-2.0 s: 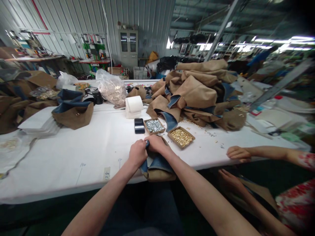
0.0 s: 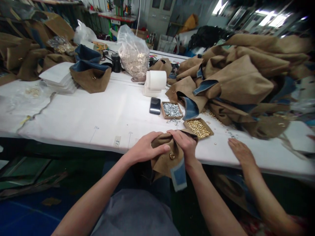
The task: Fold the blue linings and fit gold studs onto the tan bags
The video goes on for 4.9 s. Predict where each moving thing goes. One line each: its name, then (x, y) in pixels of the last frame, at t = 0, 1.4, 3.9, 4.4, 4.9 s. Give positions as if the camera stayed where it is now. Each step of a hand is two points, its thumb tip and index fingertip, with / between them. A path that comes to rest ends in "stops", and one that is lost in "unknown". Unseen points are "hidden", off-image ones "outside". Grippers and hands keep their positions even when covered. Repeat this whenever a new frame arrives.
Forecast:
tan bag with blue lining: (168, 159) (197, 192) (203, 203) (212, 209) (219, 219)
left hand: (170, 148)/(170, 135) (170, 167)/(182, 161) (175, 171)/(192, 168) (182, 172)/(199, 163) (191, 188)/(215, 170)
right hand: (173, 136)/(168, 132) (195, 162)/(190, 152) (202, 168)/(201, 155) unknown

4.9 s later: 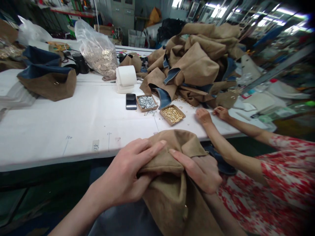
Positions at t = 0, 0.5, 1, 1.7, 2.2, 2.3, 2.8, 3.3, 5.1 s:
tan bag with blue lining: (175, 187) (172, 192) (173, 200) (169, 202) (168, 201) (168, 201) (172, 201) (180, 183) (173, 138)
left hand: (154, 169)/(169, 147) (142, 177)/(166, 167) (147, 179)/(166, 163) (144, 180)/(161, 172) (144, 180)/(166, 167) (145, 180)/(166, 168) (147, 174)/(164, 163) (155, 152)/(164, 146) (172, 114)/(168, 116)
right hand: (177, 159)/(172, 151) (173, 166)/(166, 155) (173, 171)/(168, 161) (172, 172)/(165, 166) (171, 173)/(165, 163) (171, 172)/(165, 162) (178, 167)/(172, 159) (187, 129)/(181, 124) (161, 131)/(165, 136)

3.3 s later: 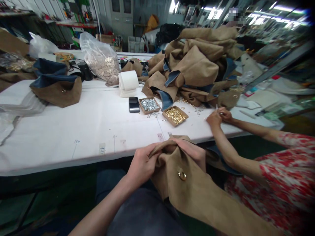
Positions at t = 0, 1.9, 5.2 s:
tan bag with blue lining: (187, 180) (177, 139) (186, 198)
left hand: (160, 152)/(169, 145) (174, 115)/(171, 117) (165, 158)/(171, 163)
right hand: (191, 129)/(185, 124) (165, 132)/(169, 137) unknown

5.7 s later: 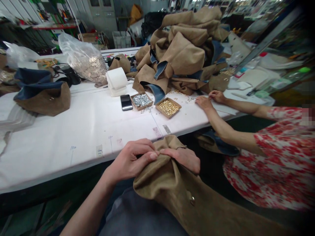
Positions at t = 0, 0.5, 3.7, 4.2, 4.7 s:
tan bag with blue lining: (175, 187) (175, 170) (155, 129) stops
small gold stud: (157, 153) (158, 145) hidden hidden hidden
left hand: (160, 156)/(163, 162) (154, 149)/(155, 144) (138, 122)/(137, 121) (139, 126)/(138, 122) (135, 118)/(137, 122)

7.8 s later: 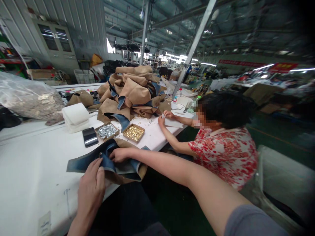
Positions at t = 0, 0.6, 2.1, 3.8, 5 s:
tan bag with blue lining: (113, 163) (120, 162) (121, 166) (122, 170) (123, 169)
left hand: (102, 166)/(105, 158) (111, 165)/(102, 155) (111, 173)/(104, 163) (102, 168)/(101, 166) (103, 172)/(102, 173)
right hand: (114, 163)/(113, 163) (113, 162)/(115, 162) (109, 164)/(112, 165) (109, 169)/(109, 168) unknown

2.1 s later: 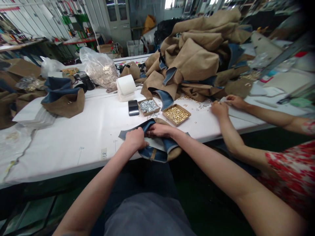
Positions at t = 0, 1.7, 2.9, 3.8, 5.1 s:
left hand: (146, 143)/(141, 133) (140, 136)/(139, 134) (140, 140)/(139, 140) stops

